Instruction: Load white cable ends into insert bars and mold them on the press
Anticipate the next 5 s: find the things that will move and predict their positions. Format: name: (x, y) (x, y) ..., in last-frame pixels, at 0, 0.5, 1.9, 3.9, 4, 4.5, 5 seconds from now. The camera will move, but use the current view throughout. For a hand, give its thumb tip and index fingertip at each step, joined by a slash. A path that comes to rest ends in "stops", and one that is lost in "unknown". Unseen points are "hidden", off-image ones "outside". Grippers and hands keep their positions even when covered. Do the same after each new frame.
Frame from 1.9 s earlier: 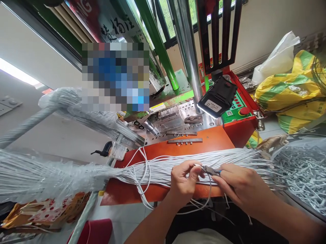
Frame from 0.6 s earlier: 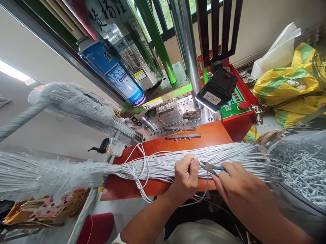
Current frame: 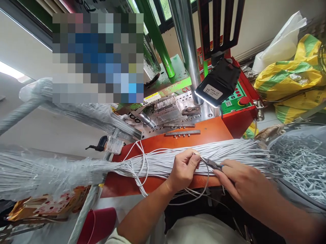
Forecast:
blue-handled cutting pliers: (215, 165) (215, 166) (212, 166) (221, 159) (213, 163) (210, 163) (213, 163)
white cable with molded plug: (199, 157) (198, 157) (194, 157) (192, 152) (193, 152) (192, 154) (195, 153)
left hand: (199, 156)/(199, 166) (205, 159)/(201, 166) (195, 158)/(202, 162) (191, 147)/(194, 160) (191, 149)/(197, 160) (193, 153)/(198, 162) (197, 152)/(200, 162)
right hand: (215, 172)/(224, 185) (215, 173)/(226, 186) (217, 172)/(224, 182) (225, 164)/(232, 177) (217, 167)/(224, 176) (211, 169)/(218, 178) (213, 169)/(222, 180)

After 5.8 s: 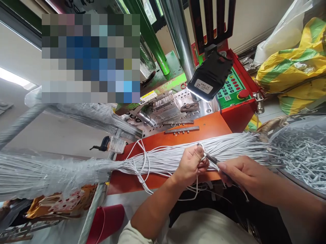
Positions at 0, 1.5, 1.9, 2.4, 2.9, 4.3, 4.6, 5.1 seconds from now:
blue-handled cutting pliers: (214, 161) (212, 155) (216, 157) (317, 121) (320, 174) (246, 182) (249, 184) (257, 171)
white cable with molded plug: (202, 149) (200, 142) (207, 144) (196, 163) (220, 165) (223, 183) (225, 184) (229, 187)
left hand: (203, 146)/(202, 161) (199, 145)/(201, 158) (207, 141)/(203, 160) (199, 155)/(197, 175) (219, 158)/(223, 168) (222, 186)/(227, 188) (224, 188)/(229, 188) (227, 192)/(233, 191)
right hand: (218, 165)/(231, 186) (213, 162)/(220, 172) (221, 162)/(231, 180) (291, 135)/(290, 156) (295, 180)/(291, 175) (249, 189)/(267, 196) (251, 190)/(271, 203) (254, 182)/(266, 199)

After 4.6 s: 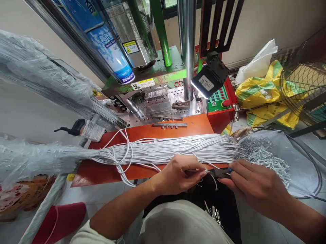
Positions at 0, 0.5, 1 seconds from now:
blue-handled cutting pliers: (222, 173) (230, 162) (230, 175)
white cable with molded plug: (206, 171) (208, 173) (212, 180)
left hand: (205, 174)/(208, 174) (207, 177)/(211, 177) (214, 185)/(217, 188)
right hand: (223, 177)/(236, 187) (227, 170)/(233, 183) (217, 182)/(218, 188)

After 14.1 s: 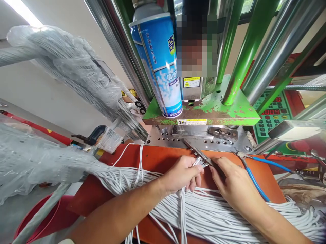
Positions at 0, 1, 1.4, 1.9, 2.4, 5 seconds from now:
bunch of four white cables: (186, 183) (188, 181) (187, 183) (185, 185) (188, 184) (193, 188)
left hand: (206, 169)/(203, 173) (200, 157)/(198, 166) (193, 155)/(193, 163) (194, 159)/(193, 166) (192, 158)/(189, 162) (176, 111)/(178, 114)
right hand: (212, 168)/(210, 166) (214, 168)/(211, 164) (214, 168)/(210, 163) (212, 171)/(210, 169) (215, 170)/(213, 168) (214, 121)/(215, 122)

